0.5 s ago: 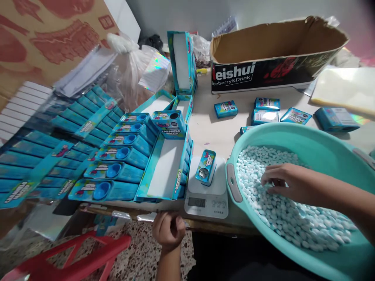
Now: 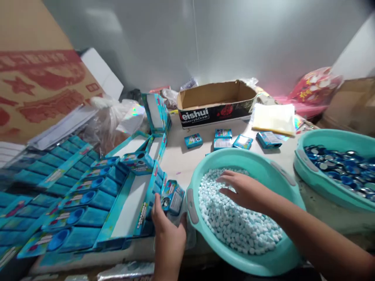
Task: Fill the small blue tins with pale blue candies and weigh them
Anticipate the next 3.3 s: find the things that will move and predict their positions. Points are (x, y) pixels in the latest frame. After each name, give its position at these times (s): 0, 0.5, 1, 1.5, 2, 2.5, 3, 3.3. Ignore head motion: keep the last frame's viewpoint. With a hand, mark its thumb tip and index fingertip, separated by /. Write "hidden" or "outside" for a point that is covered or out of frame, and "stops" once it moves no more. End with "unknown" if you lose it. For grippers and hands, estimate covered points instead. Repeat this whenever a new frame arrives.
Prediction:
small blue tin: (172, 197) (210, 177) (219, 175) (211, 171) (174, 189) (178, 197) stops
left hand: (178, 208)/(156, 194) (204, 187)/(223, 176) (213, 184)/(230, 176) (210, 180)/(226, 172) (180, 195)/(165, 190) (160, 223)/(142, 221) (251, 239)/(245, 231) (249, 238)/(252, 234)
right hand: (220, 190)/(215, 186) (232, 157)/(225, 173) (229, 159)/(224, 172) (234, 156)/(222, 168) (228, 198)/(222, 191) (232, 199)/(231, 205) (233, 196)/(226, 195) (239, 200)/(231, 202)

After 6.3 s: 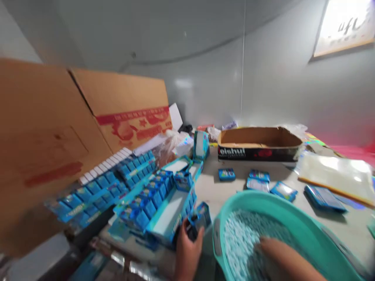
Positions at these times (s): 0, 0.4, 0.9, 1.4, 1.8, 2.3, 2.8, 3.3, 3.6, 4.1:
small blue tin: (199, 219) (201, 219) (201, 219) (201, 219) (201, 219) (227, 207) (207, 218) (204, 222) stops
left hand: (199, 226)/(192, 214) (187, 268)/(182, 253) (188, 277)/(187, 280) (188, 279)/(188, 280) (195, 260)/(184, 247) (229, 226)/(247, 215) (211, 224)/(201, 210) (184, 264)/(177, 253) (134, 257)/(124, 261) unknown
right hand: (261, 260)/(252, 256) (271, 262)/(272, 272) (264, 253)/(262, 261) (251, 236)/(248, 236) (245, 238)/(242, 235) (258, 203)/(243, 218) (262, 247)/(259, 247) (276, 268)/(268, 267) (267, 257)/(274, 271) (260, 223)/(263, 228)

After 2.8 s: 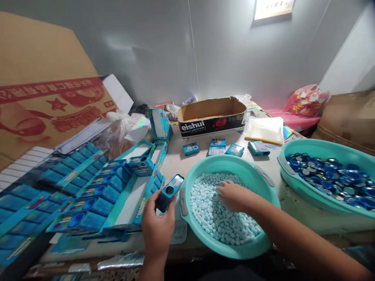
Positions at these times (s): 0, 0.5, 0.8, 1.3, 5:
left hand: (174, 197)/(163, 188) (155, 237)/(146, 232) (95, 260)/(83, 269) unknown
right hand: (218, 196)/(217, 196) (227, 205)/(222, 207) (222, 201)/(226, 208) (216, 180)/(218, 183) unknown

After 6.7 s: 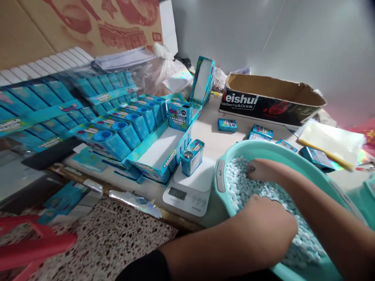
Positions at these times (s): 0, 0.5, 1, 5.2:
small blue tin: (192, 157) (192, 157) (195, 158) (174, 122)
small blue tin: (287, 145) (287, 145) (287, 145) (243, 152)
left hand: (285, 237)/(281, 239) (247, 190)/(241, 180) (200, 165)/(198, 165) (287, 155)/(265, 146)

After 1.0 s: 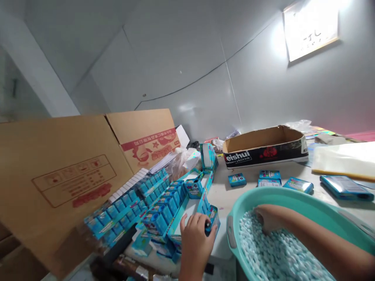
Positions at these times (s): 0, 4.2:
small blue tin: (211, 220) (191, 194)
small blue tin: (299, 185) (260, 200)
left hand: (213, 224)/(212, 225) (262, 195)/(255, 192)

